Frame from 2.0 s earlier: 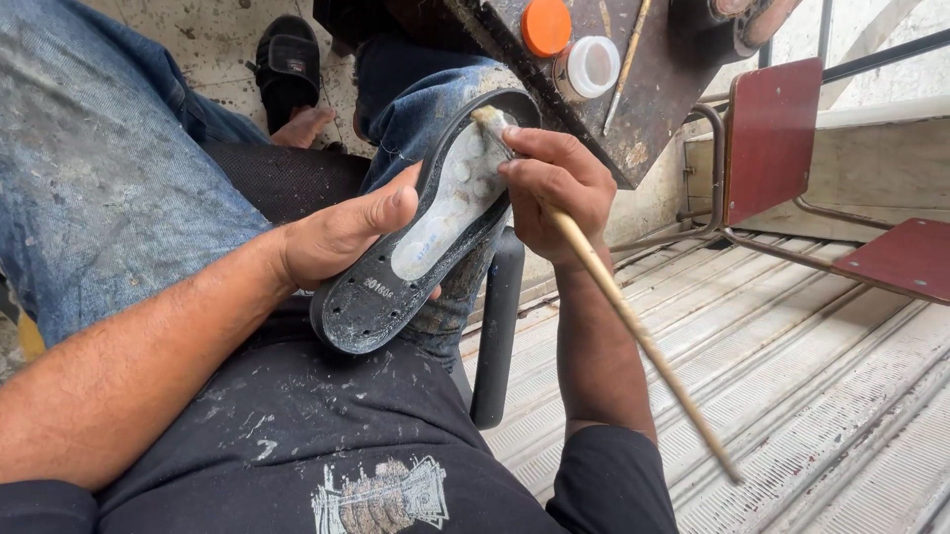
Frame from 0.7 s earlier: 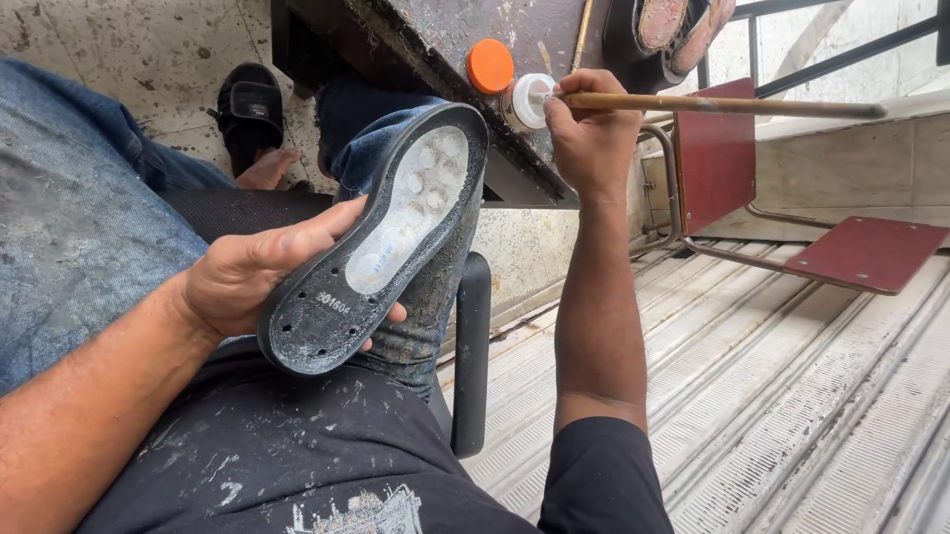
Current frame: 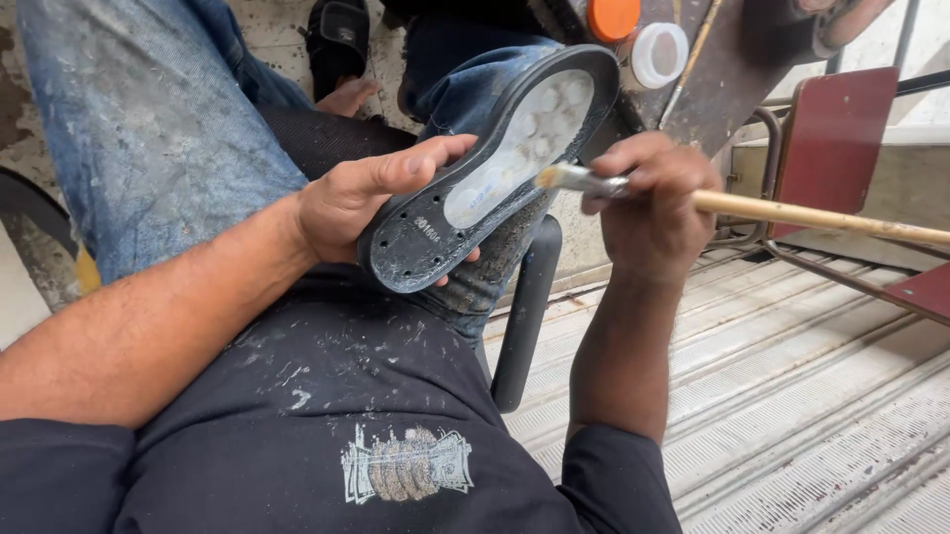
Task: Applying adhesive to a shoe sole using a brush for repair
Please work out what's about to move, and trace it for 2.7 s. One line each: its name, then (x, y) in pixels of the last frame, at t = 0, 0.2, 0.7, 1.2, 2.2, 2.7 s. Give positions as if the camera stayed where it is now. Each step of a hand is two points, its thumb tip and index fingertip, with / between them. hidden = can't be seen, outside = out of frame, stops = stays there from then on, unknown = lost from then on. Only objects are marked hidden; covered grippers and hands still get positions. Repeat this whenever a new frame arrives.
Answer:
long wooden-handled glue brush: (757, 209) (716, 215) (706, 274) (767, 205) (736, 232) (733, 253)
left hand: (424, 163)/(482, 147) (431, 168)/(490, 147) (440, 174)/(498, 145) (430, 195)/(495, 153) (428, 172)/(481, 135) (422, 139)/(495, 134)
right hand: (677, 183)/(633, 186) (537, 189)/(565, 180) (495, 209)/(526, 214) (603, 132)/(623, 143) (590, 86)/(604, 97) (531, 138)/(554, 153)

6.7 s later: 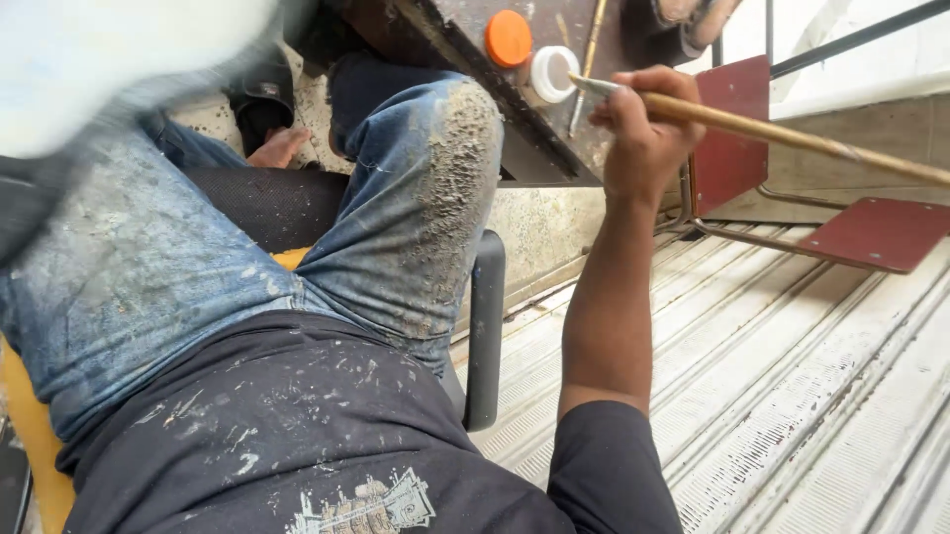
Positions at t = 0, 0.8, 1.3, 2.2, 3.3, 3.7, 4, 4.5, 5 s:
black shoe sole with white insert: (104, 74) (337, 215) (361, 230) stops
long wooden-handled glue brush: (757, 129) (725, 110) (671, 205) (630, 296) (596, 291) (601, 304) (577, 293) (602, 272) (670, 275)
left hand: (31, 253)/(56, 161) (294, 337)/(211, 173) (335, 340)/(267, 217) (335, 335)/(258, 222) (333, 331)/(254, 220) (330, 327)/(252, 216) (330, 325)/(257, 212) (322, 321)/(256, 205) (333, 327)/(258, 211)
right hand: (618, 89)/(625, 87) (611, 75)/(628, 75) (629, 164)/(597, 172) (492, 159)/(498, 168) (470, 161)/(482, 169) (523, 158)/(532, 169) (428, 183)/(443, 184) (433, 184)/(452, 182) (508, 159)/(522, 168)

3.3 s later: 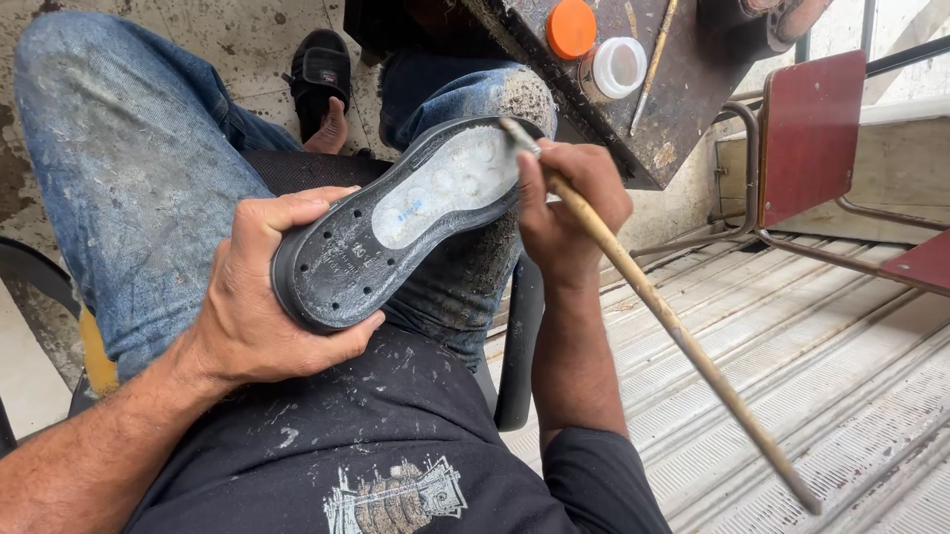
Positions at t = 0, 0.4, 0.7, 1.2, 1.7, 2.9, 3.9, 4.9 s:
black shoe sole with white insert: (404, 220) (403, 222) (407, 212) (405, 213) (406, 218) (409, 208) (416, 200) (413, 197)
long wooden-handled glue brush: (653, 301) (658, 316) (633, 302) (662, 281) (741, 290) (791, 121) (673, 242) (651, 285)
left hand: (377, 319)/(311, 205) (375, 316)/(309, 201) (375, 313)/(314, 197) (368, 309)/(313, 190) (378, 316)/(315, 196) (368, 310)/(318, 183) (372, 294)/(326, 175) (363, 285)/(316, 167)
right hand: (527, 155)/(539, 163) (584, 154)/(593, 166) (482, 176)/(497, 178) (487, 178)/(507, 176) (568, 154)/(582, 165) (685, 84)/(704, 76) (493, 162)/(510, 160) (466, 181)/(481, 180)

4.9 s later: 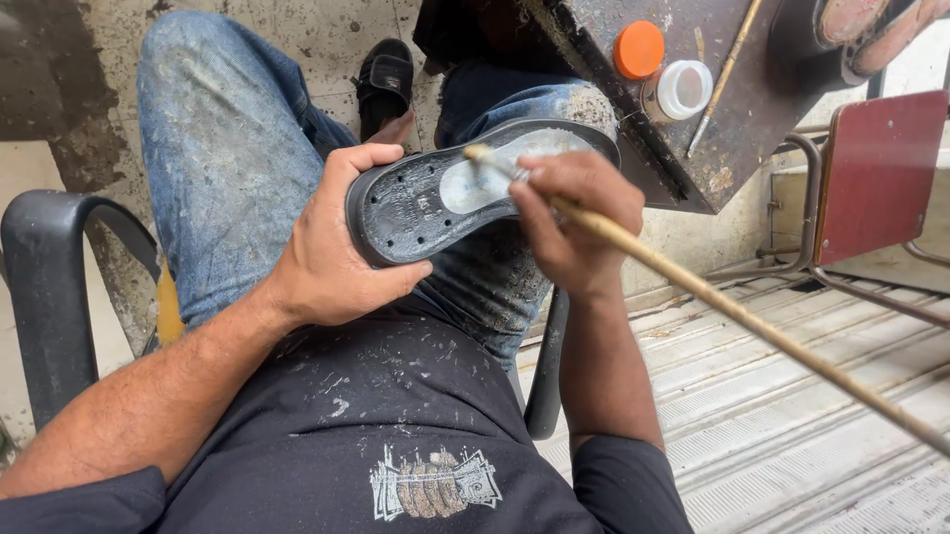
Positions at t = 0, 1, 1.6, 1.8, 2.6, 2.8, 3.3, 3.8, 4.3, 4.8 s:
black shoe sole with white insert: (475, 188) (474, 186) (472, 187) (470, 185) (475, 188) (472, 186) (461, 172) (466, 173) (480, 164) (465, 167)
long wooden-handled glue brush: (705, 294) (638, 299) (718, 303) (737, 314) (652, 328) (767, 301) (891, 106) (878, 136) (730, 193) (692, 234)
left hand: (418, 268)/(390, 153) (423, 264)/(395, 151) (419, 265)/(390, 149) (418, 264)/(387, 148) (420, 269)/(392, 152) (422, 265)/(387, 141) (410, 248)/(365, 123) (411, 249)/(367, 123) (435, 239)/(397, 109) (425, 238)/(387, 93)
right hand: (528, 177)/(544, 177) (490, 191)/(511, 186) (548, 169)/(564, 170) (595, 149)/(609, 159) (503, 207)/(518, 209) (604, 200)/(618, 204) (715, 82)/(727, 78) (756, 92)/(778, 87) (653, 161)/(634, 153) (498, 158)/(518, 150)

